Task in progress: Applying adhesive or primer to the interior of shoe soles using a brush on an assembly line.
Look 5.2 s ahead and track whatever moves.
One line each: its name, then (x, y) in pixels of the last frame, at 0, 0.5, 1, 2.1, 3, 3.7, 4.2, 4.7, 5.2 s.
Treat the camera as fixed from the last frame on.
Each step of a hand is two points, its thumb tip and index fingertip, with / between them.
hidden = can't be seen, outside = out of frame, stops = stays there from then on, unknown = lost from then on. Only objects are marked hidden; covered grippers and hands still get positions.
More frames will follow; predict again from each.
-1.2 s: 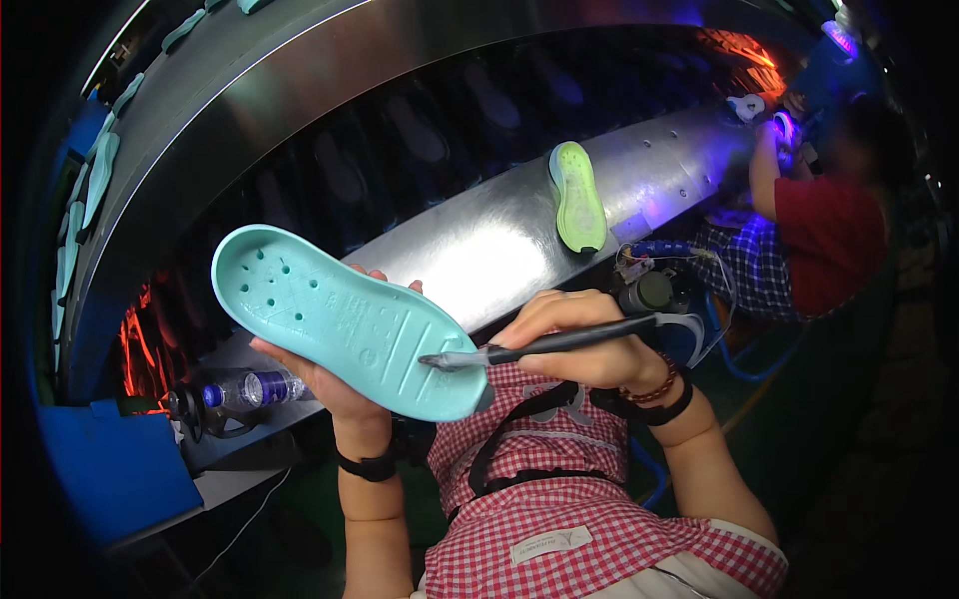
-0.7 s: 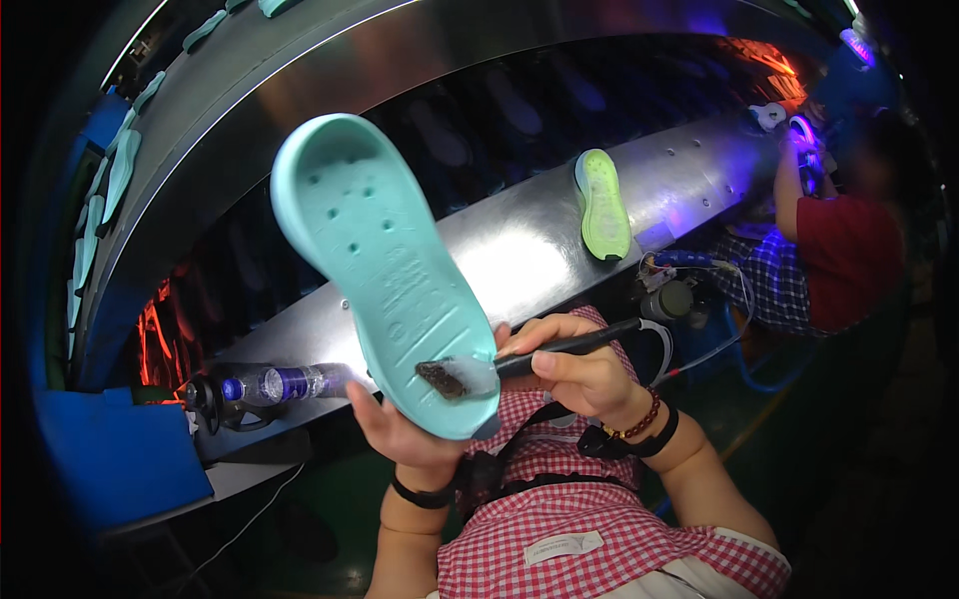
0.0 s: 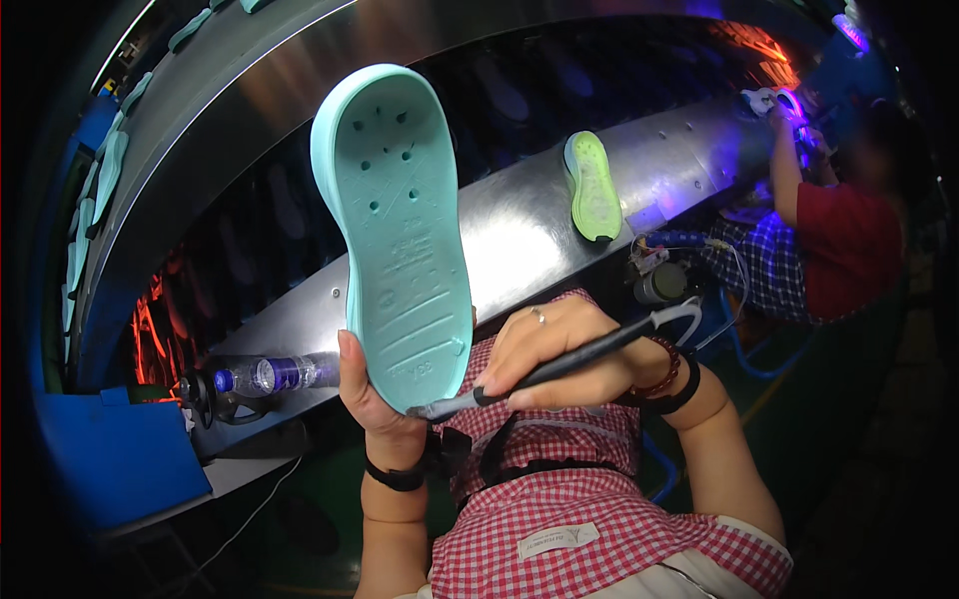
turquoise shoe sole: (397, 247) (496, 312) (505, 351) (500, 342) (487, 295) (471, 281) (463, 298) (414, 255) (129, 131)
black-handled glue brush with tube: (547, 370) (585, 401) (595, 398) (587, 388) (545, 319) (529, 309) (545, 240) (597, 286) (595, 268)
left hand: (327, 332)/(385, 273) (424, 315)/(468, 304) (440, 338)/(476, 332) (437, 341)/(474, 326) (419, 328)/(457, 304) (409, 316)/(452, 291) (412, 323)/(448, 301) (331, 313)/(383, 276) (107, 183)/(133, 155)
right hand: (518, 405)/(498, 391) (562, 424)/(538, 420) (584, 412)/(561, 411) (572, 416)/(544, 409) (530, 351)/(508, 334) (517, 317)/(500, 307) (522, 244)/(516, 226) (612, 290)/(591, 275) (608, 263)/(591, 256)

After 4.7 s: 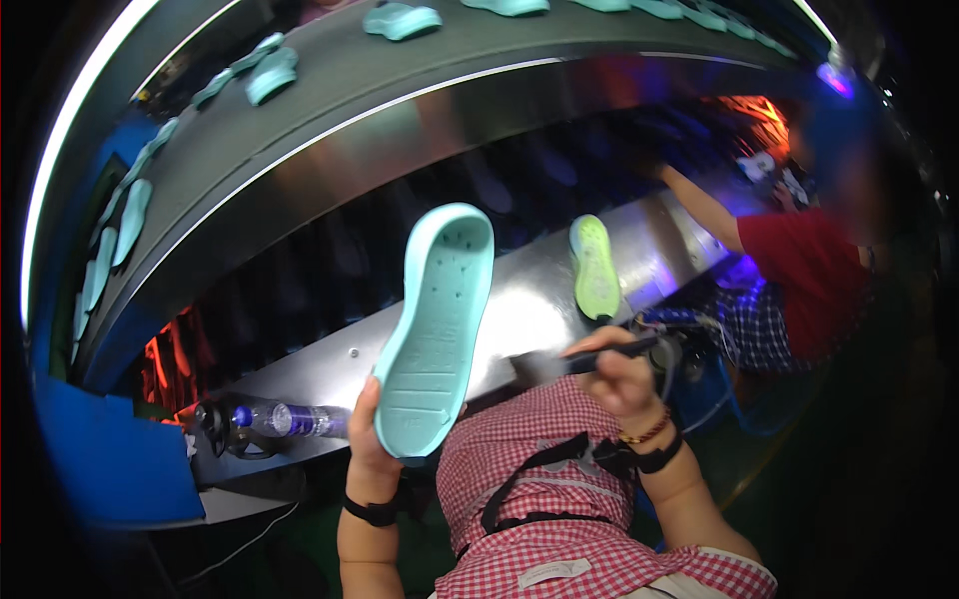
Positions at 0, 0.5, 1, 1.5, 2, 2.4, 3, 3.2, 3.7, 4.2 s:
turquoise shoe sole: (435, 329) (177, 167) stops
black-handled glue brush with tube: (587, 359) (589, 345) (573, 333) (571, 332) (578, 318) (578, 339) (505, 329) (489, 367) (509, 380) (552, 421)
turquoise shoe sole: (271, 76) (271, 76) (262, 76) (255, 88) (262, 164) (406, 382) (480, 395) (468, 386) (467, 392) (402, 380)
left hand: (362, 371)/(407, 345) (153, 211)/(179, 191) (279, 87)/(264, 83) (270, 120)/(247, 110) (220, 213)/(230, 201) (353, 359)/(417, 345) (413, 369)/(475, 347) (405, 364)/(454, 338) (393, 371)/(447, 341) (333, 391)/(386, 332)
right hand: (600, 363)/(582, 351) (600, 340)/(586, 334) (572, 339)/(566, 323) (572, 335)/(565, 323) (576, 323)/(565, 308) (581, 345)/(567, 328) (492, 336)/(482, 325) (471, 374)/(462, 355) (498, 404)/(482, 384) (527, 434)/(514, 420)

